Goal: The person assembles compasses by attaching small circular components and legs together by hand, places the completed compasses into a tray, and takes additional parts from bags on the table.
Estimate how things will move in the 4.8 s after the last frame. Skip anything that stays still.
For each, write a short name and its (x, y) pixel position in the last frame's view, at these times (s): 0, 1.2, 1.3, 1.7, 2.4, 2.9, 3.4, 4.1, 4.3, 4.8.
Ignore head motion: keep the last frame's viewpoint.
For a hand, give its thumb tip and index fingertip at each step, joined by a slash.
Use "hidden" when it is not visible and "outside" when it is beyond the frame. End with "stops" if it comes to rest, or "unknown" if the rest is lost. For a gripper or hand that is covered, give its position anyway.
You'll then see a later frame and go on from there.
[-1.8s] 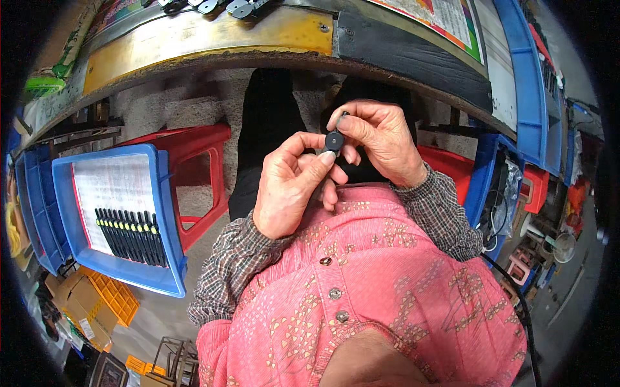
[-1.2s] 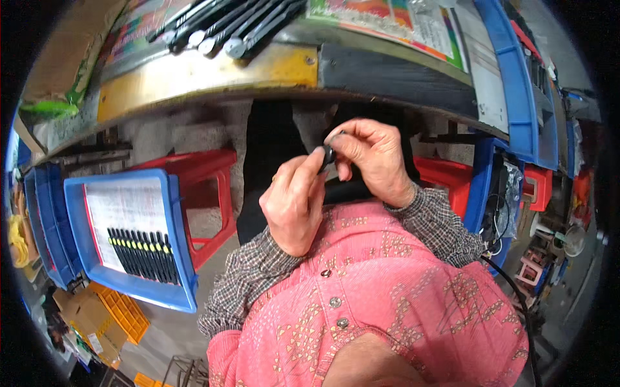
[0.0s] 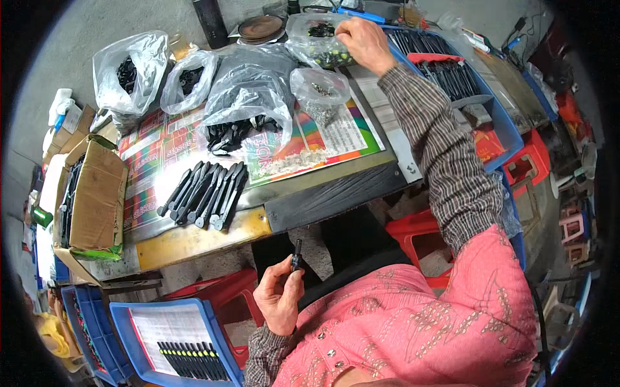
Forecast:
round black cap with yellow-green center: hidden hidden hidden (328, 27) (315, 221) (312, 257) (311, 262) (308, 264) stops
right hand: (339, 34)/(340, 32) (328, 30)/(335, 28) (329, 31)/(336, 28) (331, 23)/(333, 22) (320, 223)/(313, 215) (317, 265)/(312, 255) (316, 264)/(310, 258) (311, 264)/(308, 256) (311, 265)/(310, 257) (312, 272)/(304, 260)

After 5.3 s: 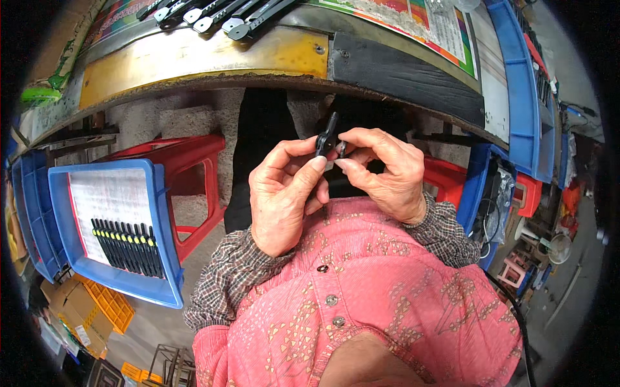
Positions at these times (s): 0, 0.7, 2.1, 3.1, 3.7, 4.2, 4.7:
black drawing compass: (324, 148) (336, 146) (339, 145) (334, 146) (335, 144) (340, 147) (333, 145)
left hand: (319, 161)/(319, 143) (332, 163)/(333, 143) (333, 165)/(331, 140) (330, 163)/(329, 141) (329, 162)/(328, 140) (334, 166)/(335, 142) (328, 164)/(329, 140)
right hand: (340, 161)/(347, 137) (343, 155)/(352, 132) (342, 151)/(351, 130) (340, 141)/(346, 145) (334, 147)/(342, 150) (346, 133)/(351, 147) (339, 145)/(340, 148)

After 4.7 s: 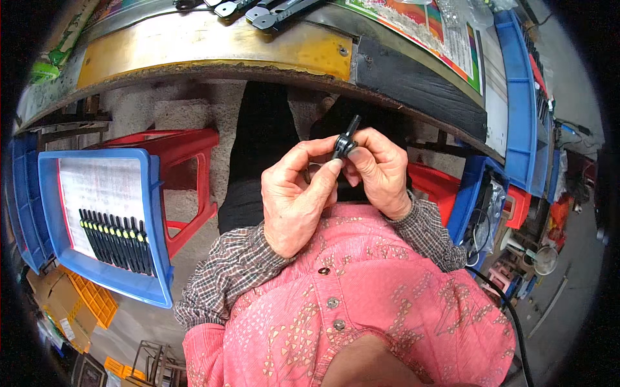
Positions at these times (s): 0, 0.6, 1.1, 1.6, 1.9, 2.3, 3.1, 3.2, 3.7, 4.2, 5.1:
black drawing compass: (342, 148) (341, 151) (342, 152) (340, 151) (341, 150) (341, 149) (340, 156) (340, 158) (339, 161) (338, 160) (329, 153)
round black cap with yellow-green center: (350, 147) (349, 149) (351, 150) (348, 149) (349, 147) (349, 147) (347, 154) (345, 156) (345, 159) (345, 157) (335, 150)
left hand: (336, 167)/(338, 143) (336, 168)/(338, 146) (336, 167)/(339, 147) (333, 166)/(334, 145) (336, 168)/(337, 145) (334, 168)/(336, 145) (336, 173)/(338, 151) (337, 174)/(338, 151) (333, 180)/(338, 155) (330, 181)/(334, 156) (322, 174)/(321, 148)
right hand: (349, 148)/(347, 152) (349, 153)/(359, 134) (351, 155)/(362, 138) (347, 160)/(358, 140) (344, 155)/(359, 146) (341, 154)/(356, 154) (339, 158)/(350, 119) (341, 144)/(357, 107) (342, 149)/(353, 107) (326, 172)/(343, 115) (321, 163)/(342, 153)

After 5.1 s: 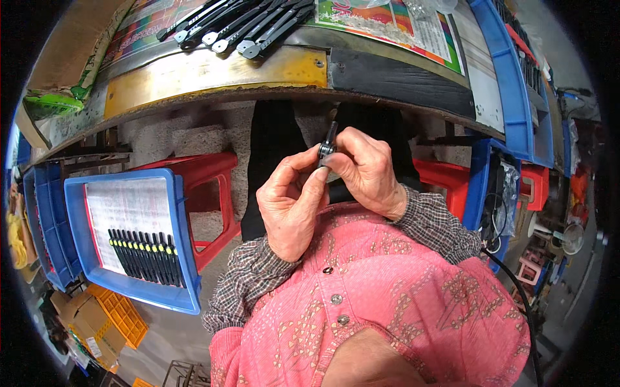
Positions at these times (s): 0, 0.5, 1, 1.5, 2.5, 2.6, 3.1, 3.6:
black drawing compass: (325, 153) (325, 154) (318, 153) (325, 151) (314, 153) (313, 151) (264, 182) (279, 168)
round black cap with yellow-green center: (330, 150) (331, 150) (324, 149) hidden hidden hidden (267, 167) (285, 166)
left hand: (322, 172)/(318, 149) (325, 175)/(322, 154) (316, 172)/(314, 151) (325, 170)/(320, 150) (313, 172)/(309, 152) (310, 174)/(307, 153) (260, 187)/(261, 170) (279, 187)/(276, 168)
right hand: (320, 162)/(338, 152) (323, 158)/(339, 151) (318, 161)/(332, 150) (325, 148)/(337, 148) (316, 148)/(326, 145) (315, 149)/(326, 147) (288, 190)/(299, 167) (278, 175)/(296, 163)

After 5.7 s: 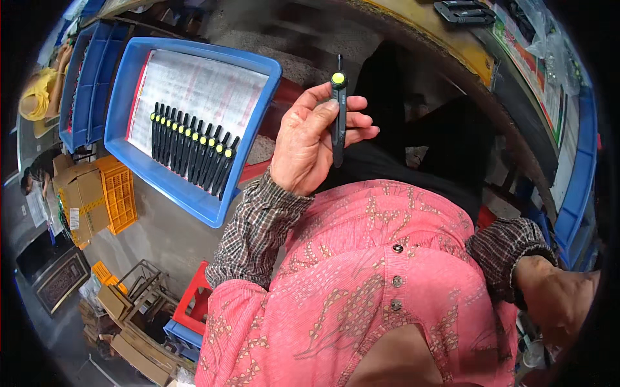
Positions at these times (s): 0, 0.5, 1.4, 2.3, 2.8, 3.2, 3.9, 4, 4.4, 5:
black drawing compass: (339, 111) (218, 112) (140, 135) (135, 138) (141, 128) (146, 125) stops
round black cap with yellow-green center: (338, 79) (215, 89) (135, 119) (138, 125) (144, 118) stops
left hand: (329, 101)/(338, 87) (231, 102)/(225, 85) (141, 121)/(147, 114) (142, 123)/(141, 115) (146, 124)/(144, 114) (146, 121)/(140, 110) outside outside outside outside

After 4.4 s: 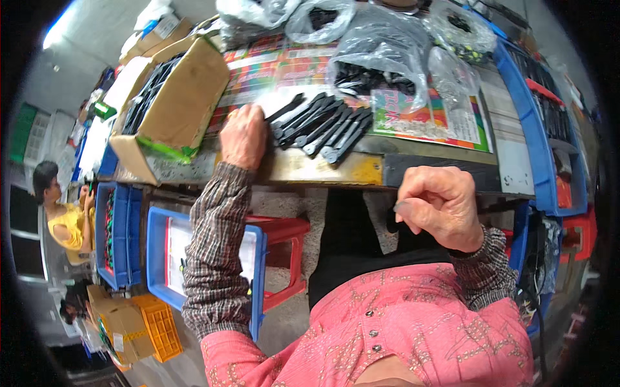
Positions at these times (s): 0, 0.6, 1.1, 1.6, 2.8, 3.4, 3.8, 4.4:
black compass leg with round hinge end: (282, 110) (271, 108) (285, 124) (356, 125) (309, 27) hidden hidden hidden
black compass leg with blocky end: hidden hidden hidden hidden (494, 130) (463, 129) (460, 129) (459, 127)
left hand: (260, 122)/(258, 118) (241, 121)/(239, 118) (244, 125)/(244, 122) (317, 105)/(321, 109) (314, 31)/(304, 30) (306, 24)/(303, 25) (313, 28)/(304, 25) (313, 26)/(304, 21)
right hand: (398, 208)/(406, 210) (533, 99)/(531, 98) (535, 111)/(542, 115) (535, 115)/(541, 118) (492, 136)/(498, 131) (462, 141)/(467, 131) (458, 141)/(463, 132) (458, 139)/(463, 129)

